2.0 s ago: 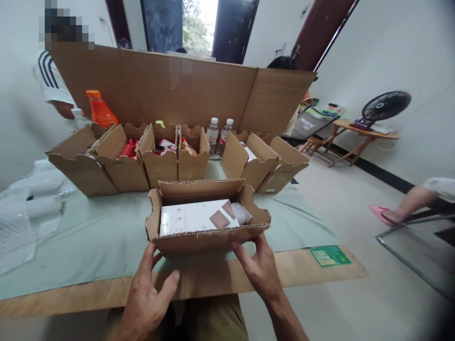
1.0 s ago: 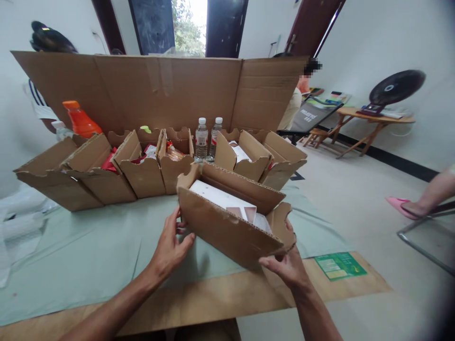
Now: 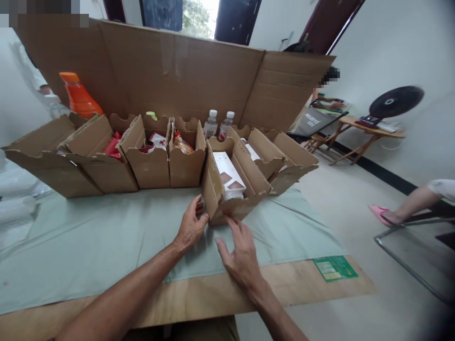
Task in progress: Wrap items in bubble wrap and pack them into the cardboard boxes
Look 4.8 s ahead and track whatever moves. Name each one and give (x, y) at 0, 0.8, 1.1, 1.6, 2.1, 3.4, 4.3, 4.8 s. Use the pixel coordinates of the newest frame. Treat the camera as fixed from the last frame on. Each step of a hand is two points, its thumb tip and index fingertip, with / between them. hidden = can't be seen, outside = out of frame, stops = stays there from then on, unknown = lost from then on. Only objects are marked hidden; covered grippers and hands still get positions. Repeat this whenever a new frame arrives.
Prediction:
cardboard box with white carton: (232, 182) (224, 157) (219, 147) stops
cardboard box with cracker bag: (188, 153) (188, 153) (187, 150) (207, 217) (231, 242) (205, 188) (206, 181) (200, 179)
left hand: (206, 214)/(201, 196) (208, 222)/(208, 198) (208, 222)/(209, 199) (170, 286)/(180, 280) (178, 257)/(169, 226) (155, 234)/(144, 211) (7, 229)/outside (33, 203)/(15, 196)
right hand: (222, 237)/(224, 215) (207, 184)/(206, 169) (190, 161)/(186, 152) (241, 254)/(229, 248) (252, 292)/(261, 261) (206, 220)/(212, 218) (204, 216)/(211, 213) (206, 216)/(210, 211)

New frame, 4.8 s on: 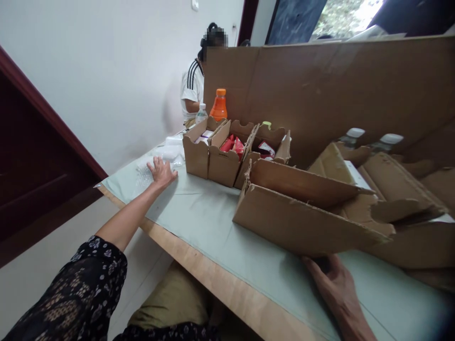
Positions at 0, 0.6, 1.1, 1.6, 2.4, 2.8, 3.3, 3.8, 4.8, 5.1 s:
cardboard box with cracker bag: (306, 208) (297, 207) (299, 208) (292, 205) stops
bubble wrap strip: (148, 172) (152, 164) (161, 166) (175, 181) (238, 252) (266, 294) (245, 280) (242, 259) (229, 248) (220, 261)
left hand: (175, 172)/(169, 165) (175, 172)/(172, 166) (167, 158)/(171, 156) (182, 152)/(175, 155) (224, 218)/(212, 215) (214, 250)/(216, 239) (204, 235)/(199, 237) (205, 222)/(209, 217) (186, 218)/(183, 212) (189, 203)/(187, 203)
right hand: (306, 254)/(310, 252) (307, 255)/(307, 245) (308, 255)/(307, 246) (310, 255)/(307, 245) (295, 292)/(285, 294) (347, 309)/(337, 310) (335, 317)/(330, 313) (301, 282)/(307, 262) (285, 274)/(282, 269) (268, 316)/(266, 286)

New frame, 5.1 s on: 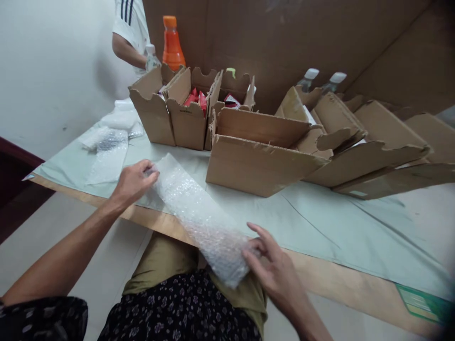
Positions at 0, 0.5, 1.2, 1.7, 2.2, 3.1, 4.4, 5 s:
bubble wrap strip: (199, 218) (185, 209) (183, 186) (178, 191) (177, 189) (185, 199) (330, 170) (299, 130)
left hand: (158, 172)/(156, 173) (163, 198)/(178, 188) (169, 204)/(172, 187) (173, 222)/(179, 214) (172, 213)/(175, 204) (174, 203)/(177, 196) (225, 156)/(227, 135) (226, 164)/(233, 161)
right hand: (243, 246)/(241, 225) (194, 257)/(187, 249) (201, 227)/(189, 211) (195, 219)/(183, 216) (192, 217)/(182, 213) (194, 213)/(189, 200) (360, 178)/(351, 156) (300, 125)/(308, 130)

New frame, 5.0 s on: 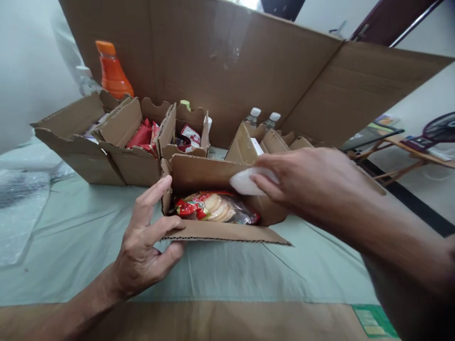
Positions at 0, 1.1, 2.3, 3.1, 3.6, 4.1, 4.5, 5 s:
cardboard box with cracker bag: (224, 201) (219, 214) (242, 230) (247, 207) (228, 166) (234, 153) stops
cardboard box with dark red packets: (185, 133) (185, 133) (185, 133) (185, 133) (185, 133) (185, 133) (183, 147) (180, 190)
bubble wrap strip: (250, 181) (226, 144) stops
left hand: (176, 229)/(184, 227) (185, 256)/(171, 212) (190, 241)/(179, 213) (210, 245)/(211, 210) (194, 219)/(189, 198) (198, 224)/(194, 202) (191, 218)/(190, 204) (121, 232)/(114, 214)
right hand: (250, 175)/(258, 179) (251, 248)/(257, 216) (280, 259)/(284, 230) (241, 240)/(246, 232) (220, 200)/(219, 202) (212, 205)/(209, 187) (194, 164)/(194, 138) (199, 225)/(195, 231)

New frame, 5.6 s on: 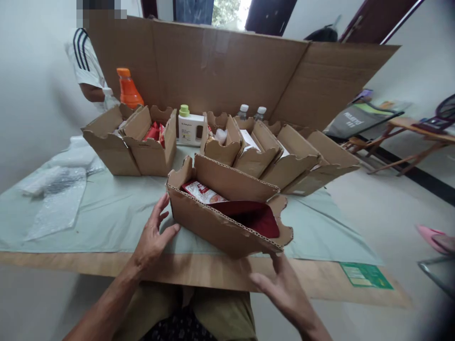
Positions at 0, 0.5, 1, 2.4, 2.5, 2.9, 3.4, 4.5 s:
cardboard box with dark red packets: (226, 208) (227, 177) (235, 172) (228, 177) stops
bubble wrap strip: (59, 202) (59, 202) (59, 202) (176, 282) (180, 272) (203, 232) (195, 232) (196, 260)
left hand: (178, 224)/(168, 197) (194, 206)/(188, 185) (192, 210)/(189, 189) (162, 276)/(175, 285) (158, 260)/(168, 268) (169, 221)/(169, 205) (182, 229)/(187, 224) (164, 281)/(174, 272)
right hand: (253, 264)/(259, 231) (244, 203)/(246, 197) (239, 207)/(243, 205) (195, 277)/(183, 251) (211, 264)/(205, 255) (237, 220)/(237, 213) (206, 235)/(199, 224) (204, 263)/(194, 254)

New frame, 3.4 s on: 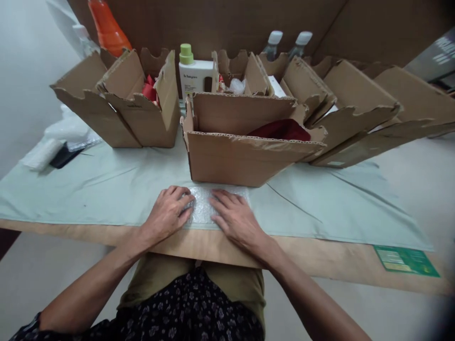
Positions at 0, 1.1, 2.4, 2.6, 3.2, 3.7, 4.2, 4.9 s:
bubble wrap strip: (204, 207) (204, 235) (216, 223) (215, 219) (217, 223) (216, 225) (215, 227) (251, 256)
left hand: (189, 205)/(195, 200) (168, 258)/(180, 248) (195, 223)/(205, 206) (195, 227)/(204, 213) (198, 224)/(205, 215) (201, 220)/(208, 213) (206, 244)/(212, 234) (211, 220)/(217, 202)
right hand: (215, 212)/(208, 200) (213, 240)/(202, 231) (222, 250)/(226, 233) (217, 255)/(212, 245) (223, 249)/(220, 236) (224, 242)/(222, 226) (226, 236)/(221, 229) (261, 250)/(261, 253)

